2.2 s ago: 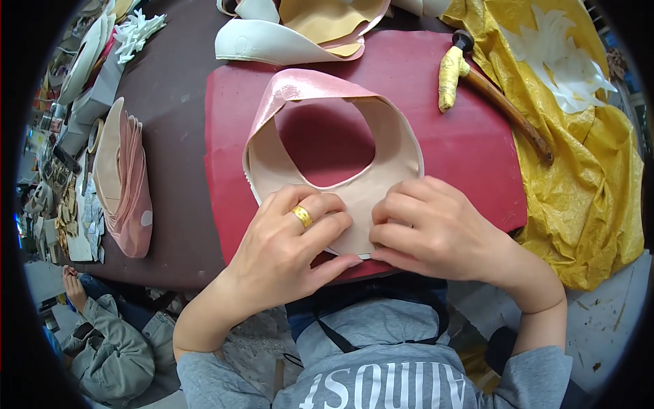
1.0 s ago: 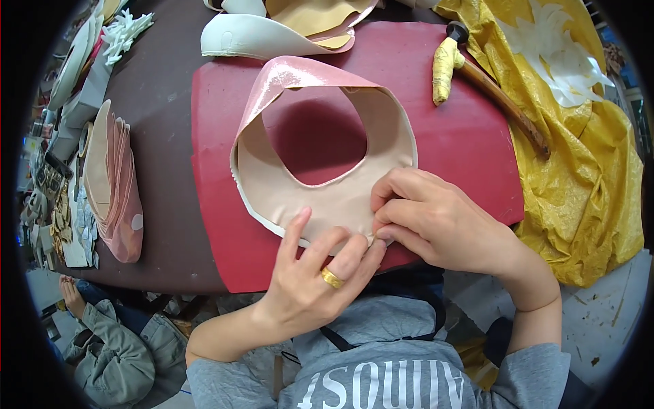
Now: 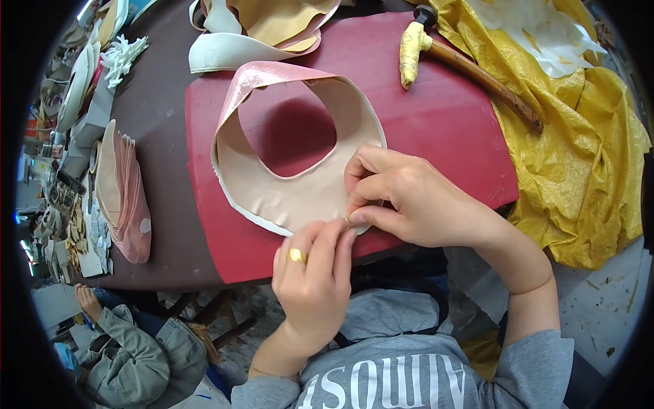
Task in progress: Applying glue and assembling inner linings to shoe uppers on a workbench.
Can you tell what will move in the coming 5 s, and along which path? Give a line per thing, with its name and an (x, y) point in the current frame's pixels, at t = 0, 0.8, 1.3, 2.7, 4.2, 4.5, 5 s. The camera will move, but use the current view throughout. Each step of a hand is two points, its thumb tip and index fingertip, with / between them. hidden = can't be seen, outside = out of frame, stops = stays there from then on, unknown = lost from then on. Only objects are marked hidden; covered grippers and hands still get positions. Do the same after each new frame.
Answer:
glossy pink shoe upper with beige lining: (299, 148) (309, 150) (314, 157) (317, 164) (311, 149) (314, 156) (302, 169)
left hand: (343, 240)/(338, 225) (334, 222)/(337, 234) (344, 223)/(346, 231) (350, 234)/(332, 202) (380, 204)/(363, 144) (391, 333)/(423, 288) (277, 259)/(272, 222)
right hand: (363, 214)/(360, 210) (363, 231)/(350, 226) (371, 231)/(358, 228) (371, 213)/(365, 208) (360, 112)/(363, 99) (364, 110)/(358, 88) (354, 199)/(330, 179)

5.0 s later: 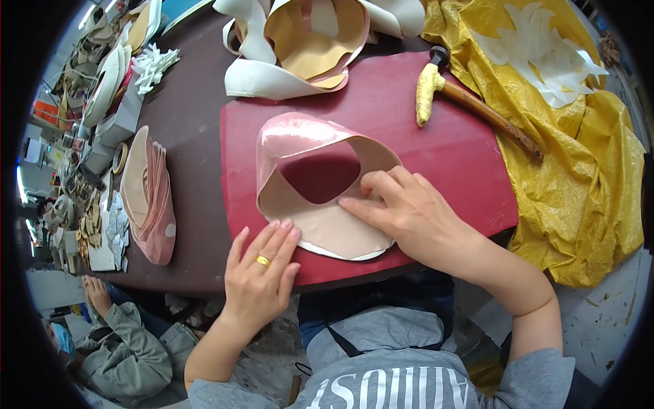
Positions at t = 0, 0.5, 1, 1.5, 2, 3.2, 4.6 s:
glossy pink shoe upper with beige lining: (329, 187) (330, 178) (308, 123) (290, 165) (306, 191) (305, 191) (356, 172)
left hand: (298, 267)/(297, 232) (282, 170)/(294, 143) (281, 161)/(289, 163) (301, 254)/(321, 237) (313, 266)/(324, 243) (331, 274)/(332, 250) (310, 260)/(323, 241)
right hand: (373, 216)/(353, 197) (358, 284)/(338, 246) (388, 291)/(418, 249) (384, 210)/(368, 205) (391, 225)/(369, 217) (356, 246)/(341, 231) (372, 250)/(374, 201)

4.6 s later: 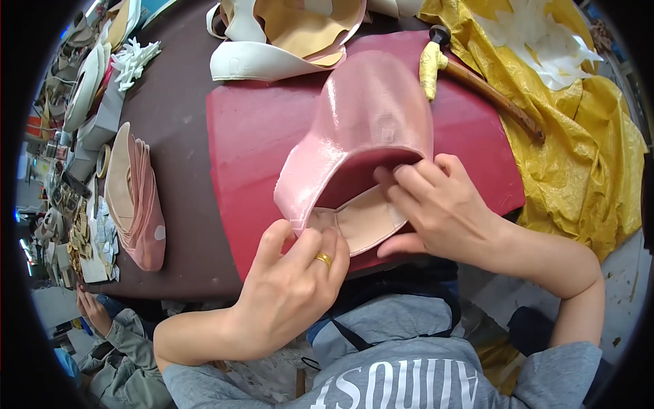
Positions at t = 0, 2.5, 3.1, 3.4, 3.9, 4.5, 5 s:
glossy pink shoe upper with beige lining: (358, 155) (327, 155) (370, 156) (379, 171) (357, 150) (344, 176) (294, 220)
left hand: (313, 255)/(326, 233) (318, 261)/(323, 242) (328, 259)/(339, 231) (332, 261)/(344, 231) (331, 262)/(342, 244) (334, 276)/(345, 258) (335, 297)/(327, 272)
right hand: (379, 239)/(378, 186) (385, 237)/(375, 228) (393, 252)/(386, 223) (382, 263)/(381, 205) (377, 245)/(372, 204) (392, 252)/(377, 243) (404, 262)/(377, 256)

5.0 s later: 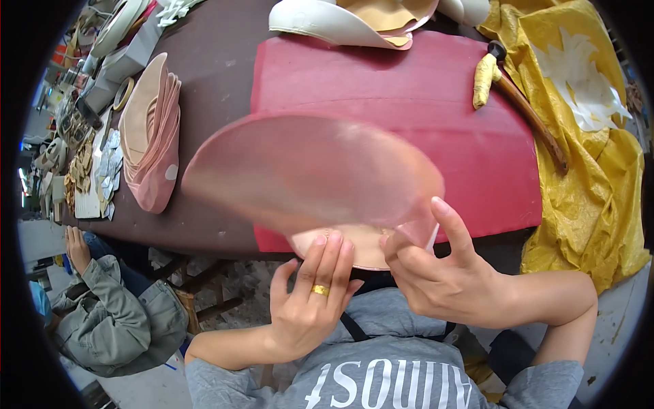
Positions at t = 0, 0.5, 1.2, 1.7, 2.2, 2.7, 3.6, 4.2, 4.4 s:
glossy pink shoe upper with beige lining: (322, 186) (365, 164) (359, 136) (315, 138) (237, 198) (222, 191) (389, 176) (372, 172) (380, 167)
hammer with yellow-taped head and wooden handle: (514, 98) (514, 98) (514, 98) (514, 98) (514, 98) (514, 98) (505, 88) (426, 106) (453, 109)
left hand: (345, 276)/(345, 247) (352, 262)/(354, 238) (326, 329)/(352, 272) (233, 207)/(290, 219) (329, 215)/(343, 198) (336, 202)/(345, 200) (307, 131)/(315, 114) (286, 57)/(324, 71) (288, 62)/(322, 69)
right hand: (425, 250)/(400, 239) (416, 249)/(402, 241) (397, 249)/(385, 237) (382, 209)/(383, 145) (390, 177)/(387, 148) (381, 185)/(382, 181) (498, 98)/(501, 80) (389, 131)/(375, 99) (392, 139)/(380, 110)

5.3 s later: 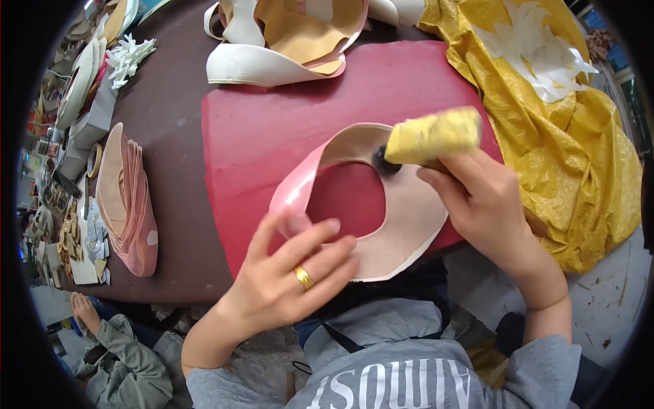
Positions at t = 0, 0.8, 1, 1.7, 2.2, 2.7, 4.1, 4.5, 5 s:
glossy pink shoe upper with beige lining: (360, 201) (362, 206) (365, 206) (331, 196) (213, 263) (148, 363) outside (253, 332) (244, 345)
hammer with yellow-taped head and wooden handle: (450, 164) (470, 262) (435, 255) (464, 162) (373, 161) (376, 161) (452, 103) stops
left hand: (340, 270)/(354, 255) (356, 289)/(374, 289) (356, 293)/(372, 291) (316, 109)/(290, 96) (232, 139)/(222, 138) (193, 210)/(200, 201) (217, 280)/(213, 257) (275, 335)/(253, 278) (237, 273)/(275, 287)
right hand: (434, 176)/(427, 151) (437, 262)/(431, 237) (415, 256)/(404, 224) (453, 209)/(451, 188) (353, 202)/(341, 185) (342, 214)/(324, 201) (369, 139)/(346, 108) (331, 124)/(301, 108) (340, 80)/(327, 101)

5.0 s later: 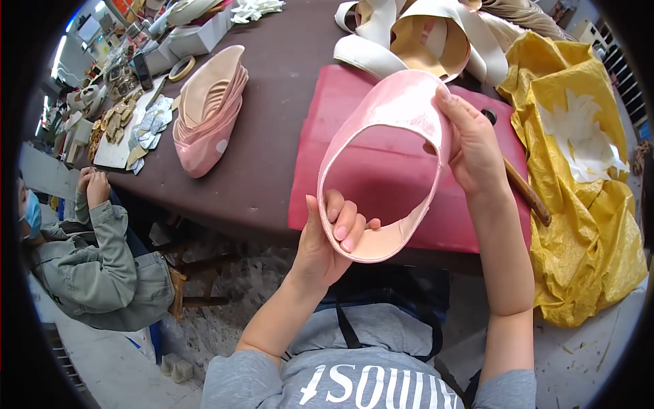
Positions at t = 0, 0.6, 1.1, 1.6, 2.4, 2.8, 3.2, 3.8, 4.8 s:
glossy pink shoe upper with beige lining: (384, 164) (384, 197) (305, 211) (202, 96) (197, 58) stops
white shoe upper with tan lining: (373, 57) (373, 57) (373, 57) (373, 57) (374, 66) (413, 72) (435, 125) (406, 110) (448, 132)
bunch of white and tan shoe uppers: (429, 39) (429, 39) (429, 39) (429, 39) (426, 31) (427, 30) (408, 7) (385, 25) (385, 25)
left hand: (295, 193)/(324, 220) (308, 225)/(315, 251) (245, 220)/(258, 234) (231, 136)/(216, 134) (391, 43)/(395, 18) (411, 43)/(406, 12) outside (346, 93)/(348, 78) (485, 82)/(486, 71)
right hand: (446, 90)/(428, 101) (430, 117)/(418, 121) (425, 132)/(411, 126) (478, 167)/(473, 153) (370, 78)/(378, 75) (425, 102)/(434, 96) (467, 171)/(456, 158) (423, 192)/(392, 146) (558, 88)/(562, 77)

